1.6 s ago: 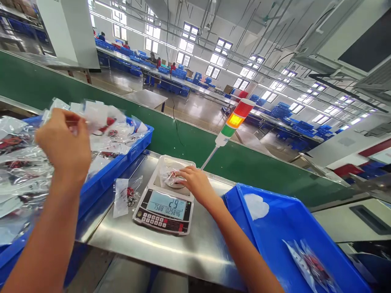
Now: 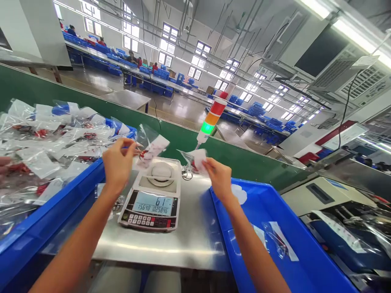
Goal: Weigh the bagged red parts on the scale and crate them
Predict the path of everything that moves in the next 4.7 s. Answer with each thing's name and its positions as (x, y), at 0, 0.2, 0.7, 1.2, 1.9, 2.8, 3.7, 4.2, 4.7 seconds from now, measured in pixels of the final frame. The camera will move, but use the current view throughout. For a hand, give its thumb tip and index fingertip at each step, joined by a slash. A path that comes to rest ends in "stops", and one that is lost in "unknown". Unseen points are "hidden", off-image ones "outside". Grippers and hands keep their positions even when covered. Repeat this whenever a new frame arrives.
clear bag of red parts: (150, 148) (81, 122) (89, 135) hidden hidden hidden hidden hidden hidden
clear bag of red parts: (194, 160) (155, 170) (161, 172) (163, 172) (125, 137) hidden hidden hidden hidden
clear bag of red parts: (257, 238) (257, 238) (257, 238) (272, 233) (162, 169) stops
left hand: (135, 144)/(135, 144) (64, 116)/(65, 118) (127, 177)/(132, 172) (160, 179)/(164, 177) (105, 136)/(105, 136) (151, 197)/(154, 198) (166, 184)/(167, 184) (158, 189)/(160, 186) (153, 189)/(154, 186)
right hand: (203, 163)/(199, 164) (167, 173)/(162, 169) (250, 213)/(257, 217) (266, 231)/(267, 231) (170, 169)/(161, 166) (253, 236)/(253, 233) (253, 239)/(260, 229) (249, 254)/(250, 241) (255, 230)/(251, 227)

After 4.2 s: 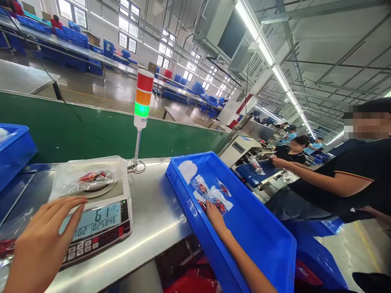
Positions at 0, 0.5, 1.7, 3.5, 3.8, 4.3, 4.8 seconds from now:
clear bag of red parts: hidden (202, 198) (208, 197) (186, 200) (171, 188) (93, 181) (92, 182)
clear bag of red parts: hidden hidden hidden hidden hidden (207, 209) (213, 201)
left hand: (79, 211)/(85, 204) (67, 215)/(73, 209) (69, 200)/(82, 193) (78, 198)/(94, 185) (88, 182)/(93, 183) unknown
right hand: (205, 212)/(204, 202) (205, 194)/(203, 193) (206, 195)/(207, 192) (190, 196)/(187, 194) (171, 187)/(170, 180) (109, 180)/(96, 172) (209, 209)/(212, 201)

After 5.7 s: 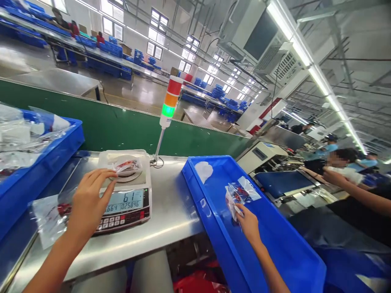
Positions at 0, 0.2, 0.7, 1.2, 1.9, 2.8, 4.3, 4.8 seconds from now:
clear bag of red parts: (125, 168) (127, 169) (121, 157) outside hidden hidden hidden hidden
clear bag of red parts: (233, 202) (235, 195) (161, 151) (122, 166) (129, 161) outside hidden hidden
clear bag of red parts: hidden hidden (178, 162) (165, 164) (195, 201) (131, 169) (123, 168) (132, 167)
clear bag of red parts: hidden hidden hidden hidden hidden hidden (216, 192) (227, 207)
left hand: (115, 179)/(118, 177) (119, 176)/(123, 171) (99, 153)/(101, 154) outside (130, 163)/(133, 161) outside unknown
right hand: (237, 212)/(232, 206) (238, 204)/(234, 197) (178, 166)/(169, 161) (157, 163)/(155, 157) (197, 194)/(195, 196) (153, 166)/(141, 162) (214, 214)/(211, 205) (227, 214)/(226, 210)

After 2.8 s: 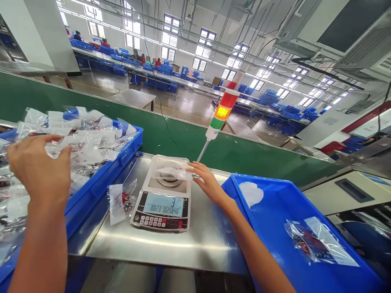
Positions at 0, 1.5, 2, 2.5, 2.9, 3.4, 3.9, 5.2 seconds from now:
clear bag of red parts: (172, 172) (166, 170) (173, 170) (180, 170) (113, 128) hidden hidden hidden
clear bag of red parts: hidden (267, 224) (287, 252) (319, 255) (184, 169) (166, 174) (171, 172) hidden
clear bag of red parts: hidden hidden hidden hidden (307, 247) (271, 209) (286, 244) (166, 173)
right hand: (197, 176)/(186, 170) (262, 252)/(256, 237) (286, 262)/(282, 255) (306, 249)/(302, 243) (189, 178)/(183, 171) (256, 206)/(259, 207) (297, 247)/(291, 243) unknown

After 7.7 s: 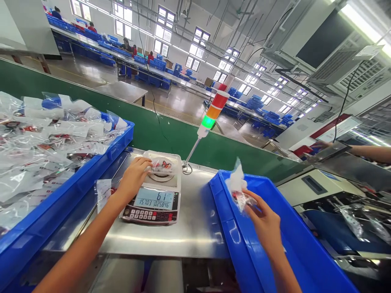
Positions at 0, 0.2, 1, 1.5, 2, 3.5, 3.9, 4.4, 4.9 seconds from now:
clear bag of red parts: (238, 189) (196, 167) (162, 166) (168, 168) (130, 145) hidden hidden hidden hidden
clear bag of red parts: hidden (271, 238) (220, 180) (242, 192) (177, 163) (166, 169) (156, 152) hidden hidden
clear bag of red parts: hidden hidden hidden hidden (271, 234) (245, 179) (183, 158) (161, 169) (161, 169)
left hand: (150, 168)/(155, 167) (143, 145)/(146, 146) (151, 166)/(155, 162) (181, 173)/(183, 165) (124, 130)/(124, 130) (169, 173)/(174, 167) (152, 143)/(153, 145) (92, 147)/(109, 156) (153, 167)/(156, 167)
right hand: (243, 201)/(240, 191) (202, 178)/(200, 170) (219, 186)/(217, 178) (239, 202)/(244, 193) (183, 167)/(181, 159) (246, 189)/(245, 179) (190, 163)/(182, 155) (232, 190)/(230, 185) unknown

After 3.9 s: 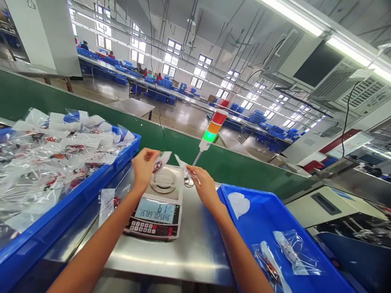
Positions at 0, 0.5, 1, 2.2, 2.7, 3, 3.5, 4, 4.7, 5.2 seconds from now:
clear bag of red parts: (185, 169) (164, 179) (164, 179) hidden hidden hidden hidden hidden hidden hidden
clear bag of red parts: (270, 265) (270, 265) hidden (164, 180) (161, 175) (161, 175) (166, 177) (169, 175) (63, 117) hidden
clear bag of red parts: (293, 251) (293, 251) (293, 251) (293, 251) (297, 244) (286, 236) (212, 169) (199, 162) (156, 184) (157, 184)
left hand: (157, 154)/(158, 156) (106, 156)/(118, 165) (156, 178)/(159, 177) unknown
right hand: (192, 175)/(184, 167) (235, 206)/(233, 200) unknown

